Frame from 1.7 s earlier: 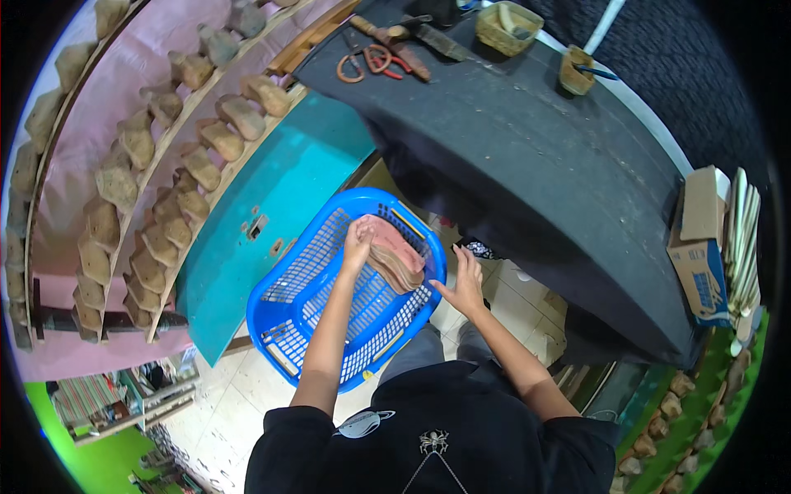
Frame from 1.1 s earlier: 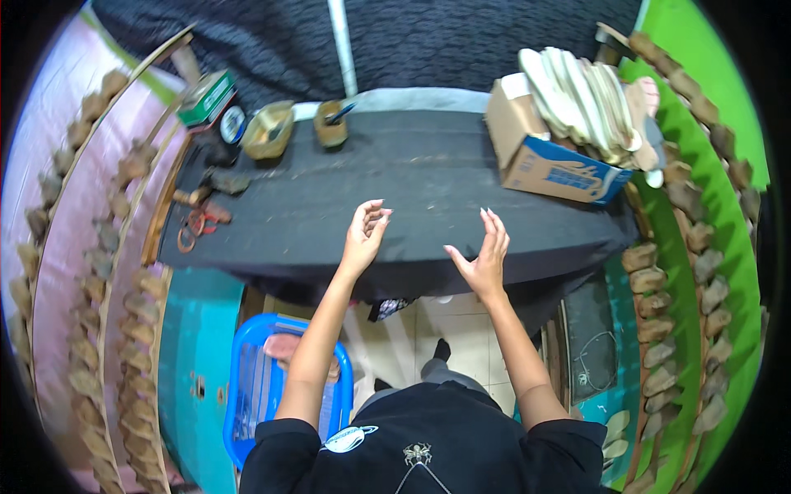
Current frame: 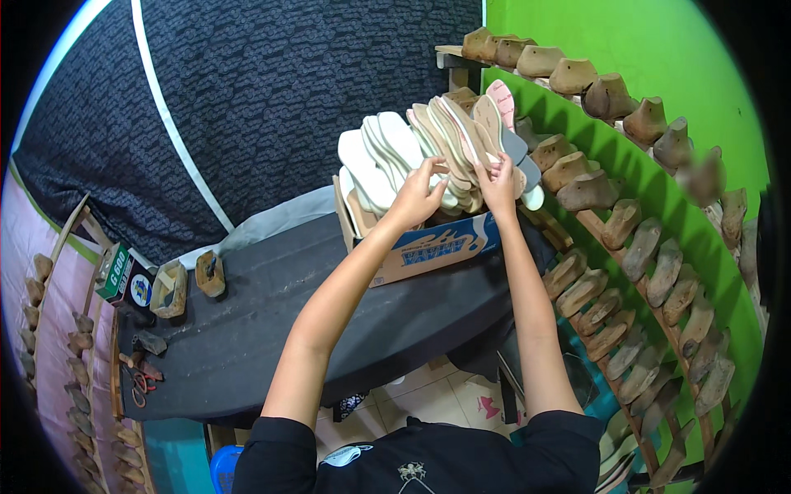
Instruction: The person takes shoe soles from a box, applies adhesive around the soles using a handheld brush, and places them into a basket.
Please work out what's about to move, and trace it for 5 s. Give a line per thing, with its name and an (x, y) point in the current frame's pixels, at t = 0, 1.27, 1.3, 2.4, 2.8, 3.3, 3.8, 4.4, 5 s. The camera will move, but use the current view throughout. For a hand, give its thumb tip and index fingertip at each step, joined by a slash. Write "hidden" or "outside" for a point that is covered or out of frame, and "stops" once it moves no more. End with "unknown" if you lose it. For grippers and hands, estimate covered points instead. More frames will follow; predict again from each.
tan shoe sole with handwriting: (460, 138) (375, 141) (362, 151) (238, 336) stops
blue-handled glue brush: (213, 264) (213, 264) (213, 264) (213, 264) (214, 266) (211, 264) (207, 264) (212, 258) (203, 307)
left hand: (444, 181)/(441, 161) (297, 180)/(317, 171) (273, 191)/(298, 179) (193, 338)/(208, 341) (197, 336)/(213, 336) (195, 336)/(211, 334) unknown
right hand: (474, 164)/(495, 153) (420, 195)/(450, 163) (411, 206)/(438, 171) (271, 311)/(258, 288) (224, 269)/(227, 248) (219, 261)/(223, 258) (216, 260)/(219, 256) (230, 243)/(229, 247) (225, 285)/(225, 291)

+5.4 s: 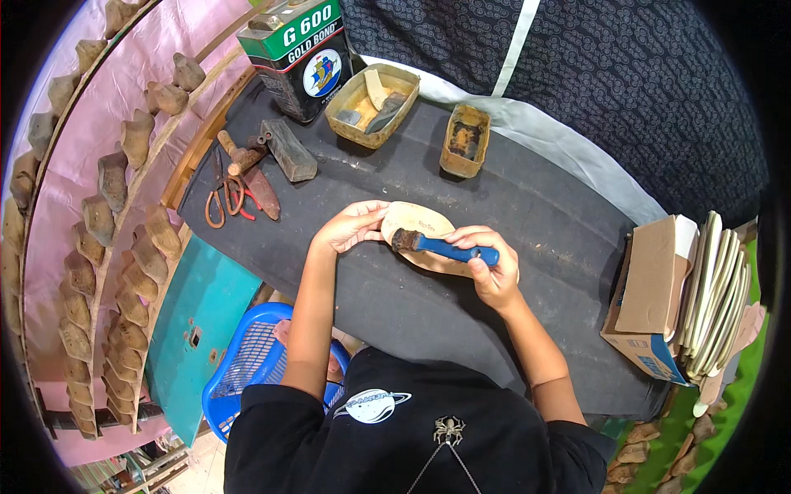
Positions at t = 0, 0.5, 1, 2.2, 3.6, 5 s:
blue-handled glue brush: (445, 248) (457, 264) (436, 250) (440, 243) (483, 259) (460, 234)
right hand: (467, 260)/(465, 243) (472, 272)/(472, 257) (450, 262)/(451, 247) (459, 253)/(454, 240) (501, 264)/(500, 256) (488, 233)/(480, 228)

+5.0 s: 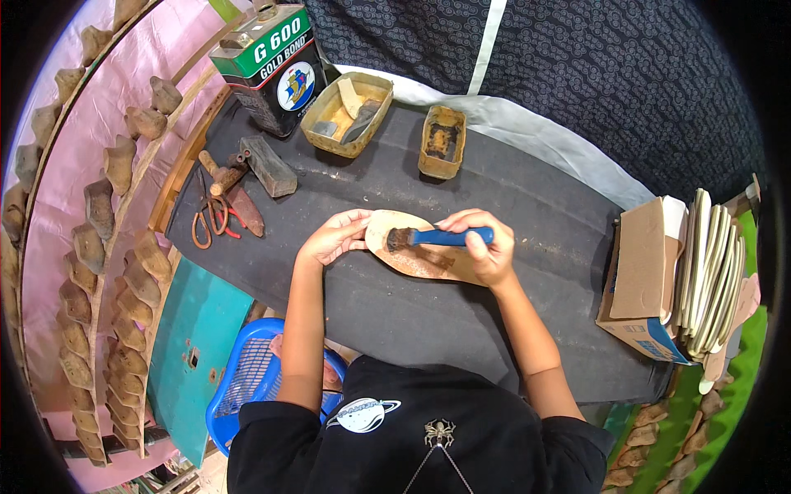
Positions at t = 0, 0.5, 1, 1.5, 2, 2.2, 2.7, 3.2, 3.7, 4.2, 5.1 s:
blue-handled glue brush: (439, 237) (486, 236) (468, 146) (483, 145) (457, 214) (443, 226) (477, 238) (449, 223) (468, 217) (476, 223) (481, 226)
right hand: (468, 233)/(461, 229) (509, 214)/(500, 220) (483, 142)/(482, 140) (507, 149)/(502, 143) (496, 205)/(483, 203) (471, 221)/(463, 217) (491, 221)/(489, 226) (470, 217)/(466, 218) (495, 206)/(485, 209) (494, 206)/(487, 213) (498, 208)/(490, 215)

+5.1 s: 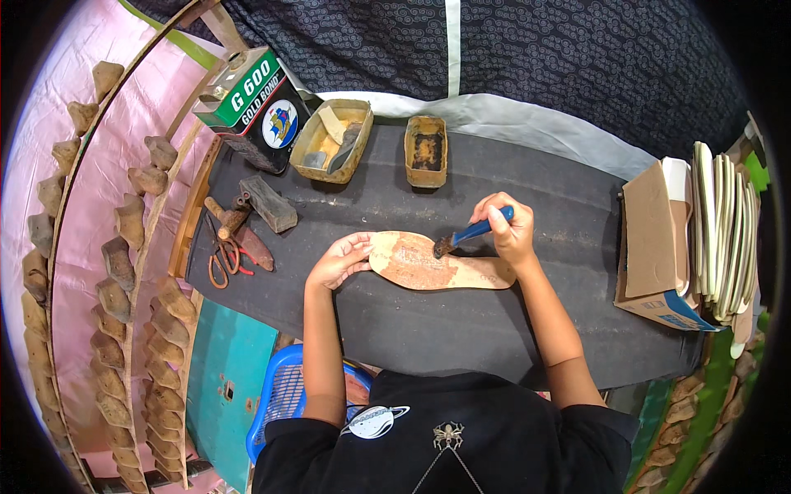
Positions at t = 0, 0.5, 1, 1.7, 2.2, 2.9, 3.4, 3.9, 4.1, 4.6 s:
tan shoe sole with handwriting: (436, 266) (436, 265) (437, 265) (437, 264) (437, 262) (429, 240) stops
blue-handled glue brush: (473, 230) (463, 226) (443, 225) (475, 240) (512, 249) (444, 153) (458, 148) (473, 152) (474, 196) (476, 256)
right hand: (486, 209)/(482, 217) (480, 208)/(475, 216) (467, 214)/(460, 215) (491, 222)/(489, 226) (531, 223)/(525, 234) (456, 145)/(457, 143) (481, 138)/(475, 138) (534, 147)/(510, 147) (537, 184)/(514, 186) (508, 273)/(517, 251)

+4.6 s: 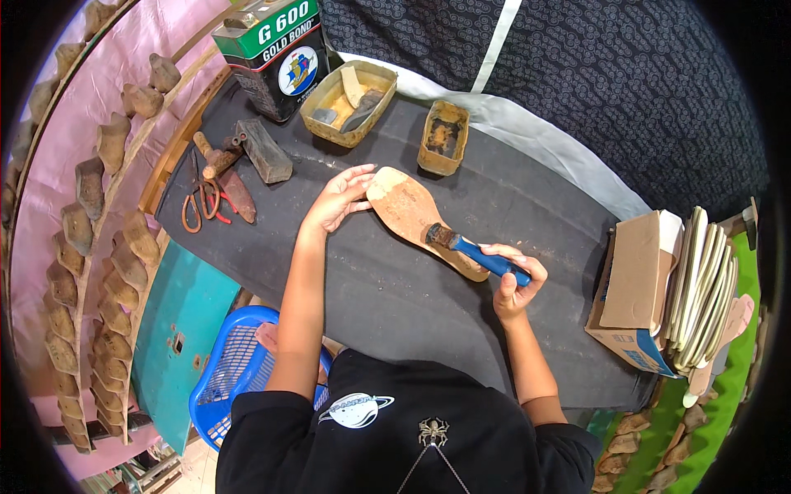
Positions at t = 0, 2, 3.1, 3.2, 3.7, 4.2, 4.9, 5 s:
blue-handled glue brush: (477, 253) (504, 276) (488, 248) (499, 255) (496, 239) (520, 252) (523, 248) (514, 243)
right hand: (506, 277)/(518, 257) (512, 268)/(525, 267) (504, 251)/(519, 248) (515, 249)/(526, 248) (525, 239)/(532, 236) (547, 236)/(551, 236) (558, 233)/(559, 234) (550, 232)/(552, 233)

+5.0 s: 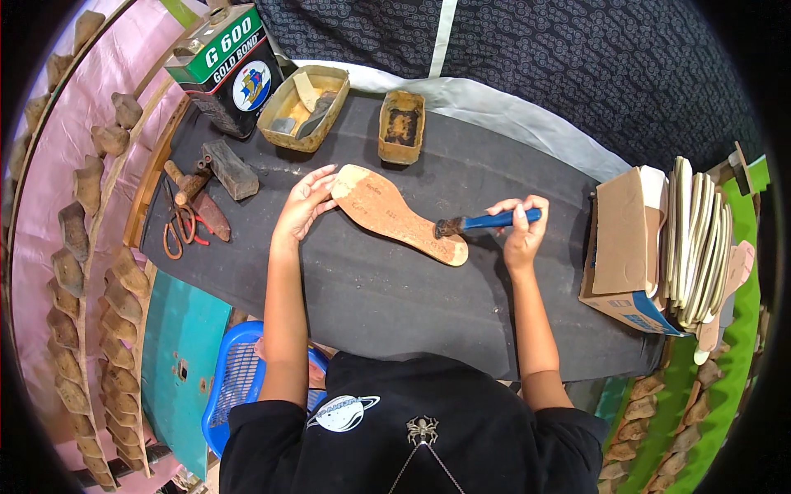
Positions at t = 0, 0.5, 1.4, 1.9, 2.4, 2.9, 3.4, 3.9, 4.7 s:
tan shoe sole with handwriting: (395, 219) (394, 218) (396, 218) (386, 208) stops
blue-handled glue brush: (487, 221) (492, 226) (505, 230) (440, 123) (445, 112) (442, 113) (444, 125) (476, 197) (482, 264)
right hand: (522, 204)/(525, 205) (526, 211)/(529, 211) (532, 203)/(533, 202) (457, 119)/(465, 115) (467, 109)/(473, 106) (462, 108)/(470, 107) (464, 124)/(474, 121) (507, 195)/(526, 190) (496, 265)/(517, 265)

